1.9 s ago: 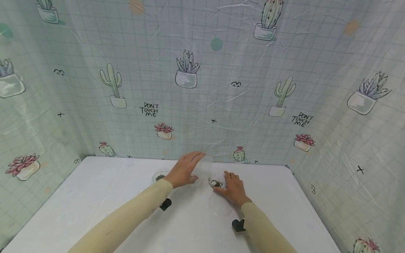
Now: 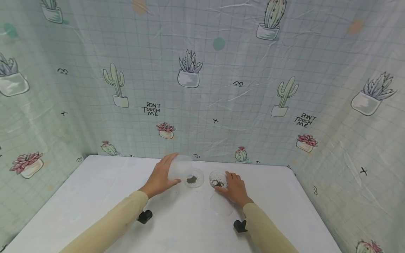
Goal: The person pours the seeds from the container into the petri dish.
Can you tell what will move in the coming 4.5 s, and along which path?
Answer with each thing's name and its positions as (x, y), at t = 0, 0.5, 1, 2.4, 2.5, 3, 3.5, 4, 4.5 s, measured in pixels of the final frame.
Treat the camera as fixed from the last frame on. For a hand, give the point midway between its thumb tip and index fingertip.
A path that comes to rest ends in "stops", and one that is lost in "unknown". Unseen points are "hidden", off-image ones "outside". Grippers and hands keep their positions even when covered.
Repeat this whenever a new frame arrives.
clear plastic container: (181, 168) (171, 170) (165, 173) (152, 178) (150, 179) (145, 183) (140, 185) (138, 187) (137, 187)
left hand: (177, 168) (168, 168) (162, 170) (148, 178) (147, 179) (140, 182) (136, 184) (133, 186) (132, 186)

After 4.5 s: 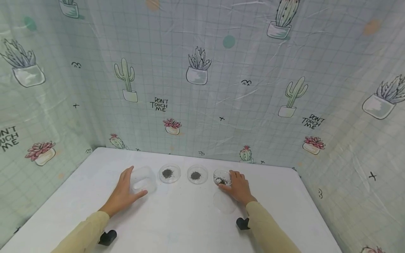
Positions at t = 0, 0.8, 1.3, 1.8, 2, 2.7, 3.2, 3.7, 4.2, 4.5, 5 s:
left hand: (138, 179) (147, 173) (153, 175) (161, 175) (164, 176) (176, 181) (183, 185) (191, 187) (197, 189) (200, 190) (204, 192)

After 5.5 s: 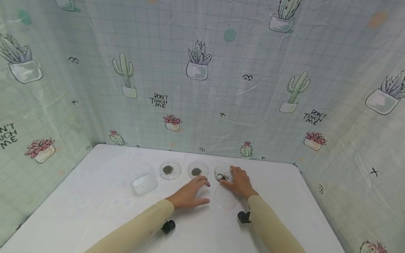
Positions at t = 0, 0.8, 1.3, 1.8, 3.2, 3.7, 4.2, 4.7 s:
clear petri dish lid: (225, 197) (225, 197) (225, 197) (223, 198) (217, 192) (221, 184) (224, 177) hidden
left hand: (209, 194) (214, 200) (211, 200) (215, 202) (217, 192) (220, 185) (222, 180) unknown
right hand: (224, 175) (224, 175) (224, 175) (225, 175) (231, 171) (238, 172) (237, 173) unknown

